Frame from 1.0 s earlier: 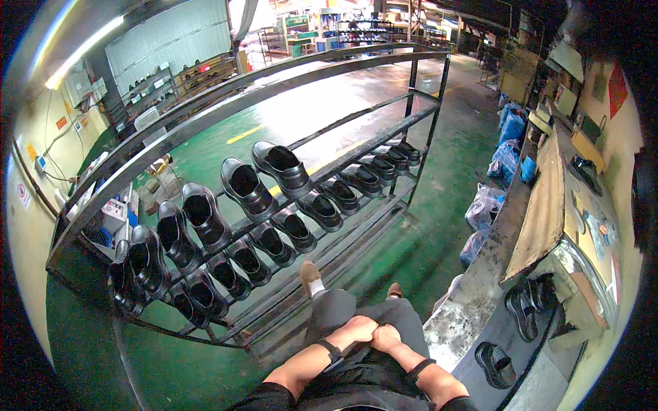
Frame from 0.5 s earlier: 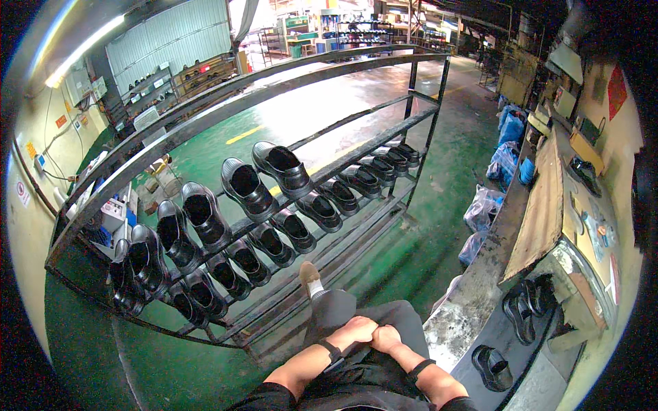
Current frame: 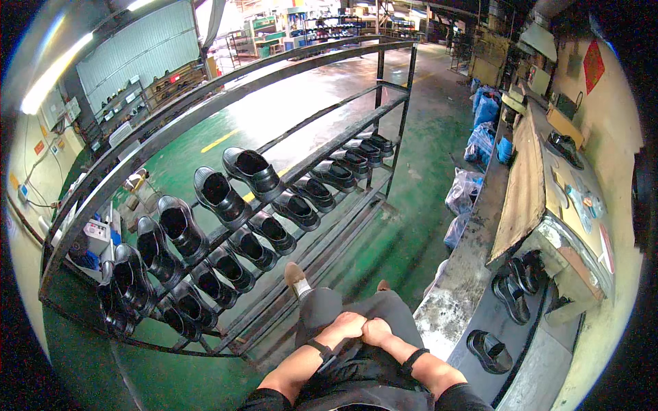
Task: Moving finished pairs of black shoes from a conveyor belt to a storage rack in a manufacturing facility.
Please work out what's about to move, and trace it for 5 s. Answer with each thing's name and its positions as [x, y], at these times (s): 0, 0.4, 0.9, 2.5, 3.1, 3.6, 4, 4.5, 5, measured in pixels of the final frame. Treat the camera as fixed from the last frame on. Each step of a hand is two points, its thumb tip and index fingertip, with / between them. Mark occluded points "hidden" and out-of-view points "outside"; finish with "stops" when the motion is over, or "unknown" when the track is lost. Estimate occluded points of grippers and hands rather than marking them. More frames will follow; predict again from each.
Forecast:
black leather slip-on shoe: [511, 298] [511, 298] [511, 298] [511, 298] [511, 298] [511, 298] [511, 298] [512, 323] [495, 360]
black leather slip-on shoe: [489, 351] [489, 351] [489, 351] [489, 351] [489, 351] [489, 351] [489, 351] [489, 351] [503, 361]
right hand: [363, 336]/[367, 335] [365, 336]/[367, 335] [365, 336]/[368, 334] [365, 335]/[367, 334] [362, 336]/[365, 336] [355, 334]/[356, 334] [365, 330]/[361, 325] [495, 337]/[498, 329] [476, 381]/[477, 379]

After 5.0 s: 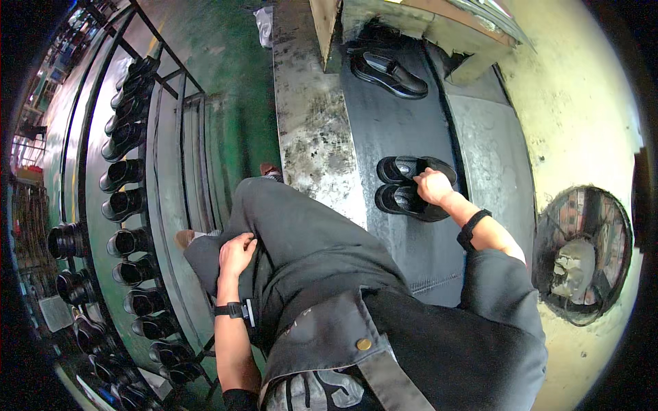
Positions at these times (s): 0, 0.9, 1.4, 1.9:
black leather slip-on shoe: [414, 171] [303, 202] [289, 232] [281, 224]
black leather slip-on shoe: [413, 201] [316, 263] [308, 283] [295, 281]
left hand: [255, 242]/[251, 236] [277, 206]/[269, 181] [256, 231]/[256, 209] [281, 237]/[266, 227]
right hand: [421, 187]/[420, 184] [337, 215]/[334, 209] [317, 238]/[317, 233] [316, 231]/[314, 227]

